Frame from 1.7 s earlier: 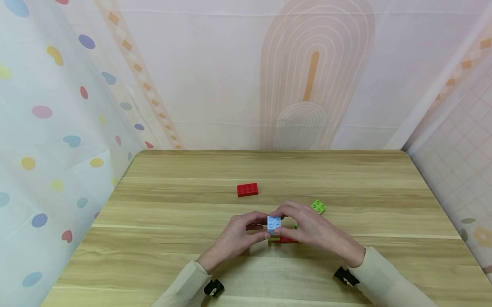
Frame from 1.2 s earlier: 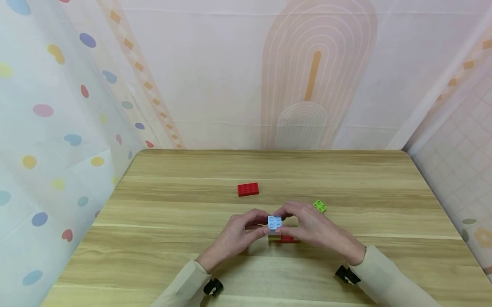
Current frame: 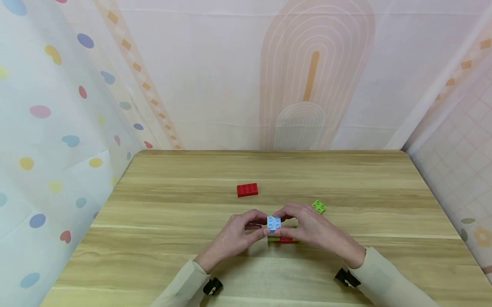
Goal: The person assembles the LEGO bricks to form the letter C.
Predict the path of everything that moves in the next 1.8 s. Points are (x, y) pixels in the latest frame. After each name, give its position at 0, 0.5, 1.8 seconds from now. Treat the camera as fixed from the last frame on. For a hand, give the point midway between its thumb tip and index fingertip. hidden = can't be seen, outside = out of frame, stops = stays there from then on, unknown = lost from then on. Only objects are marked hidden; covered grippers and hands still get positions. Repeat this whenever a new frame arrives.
right hand: (262, 226) (268, 211) (247, 188)

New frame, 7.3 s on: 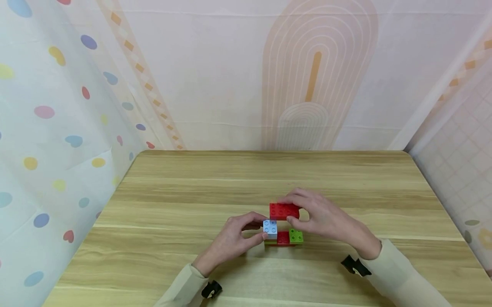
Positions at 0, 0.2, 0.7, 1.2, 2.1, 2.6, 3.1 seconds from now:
red rectangular brick: (284, 211) (284, 215) (285, 220) (284, 224) stops
right hand: (271, 210) (271, 213) (271, 220) (270, 225) (271, 226) (276, 218) (290, 212)

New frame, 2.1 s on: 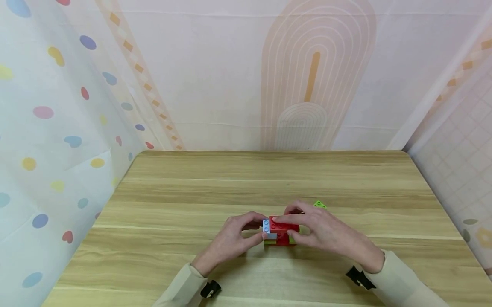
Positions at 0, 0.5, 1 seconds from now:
right hand: (270, 225) (275, 218) (289, 211)

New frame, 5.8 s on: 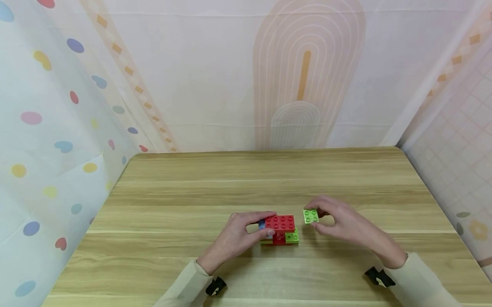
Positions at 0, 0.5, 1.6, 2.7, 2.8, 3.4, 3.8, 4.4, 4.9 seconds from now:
lime green square brick: (311, 216) (307, 222) (298, 226) (297, 226) stops
right hand: (296, 217) (292, 223) (279, 227) (279, 226) (279, 226) (280, 225) (280, 223) (277, 220) (278, 217)

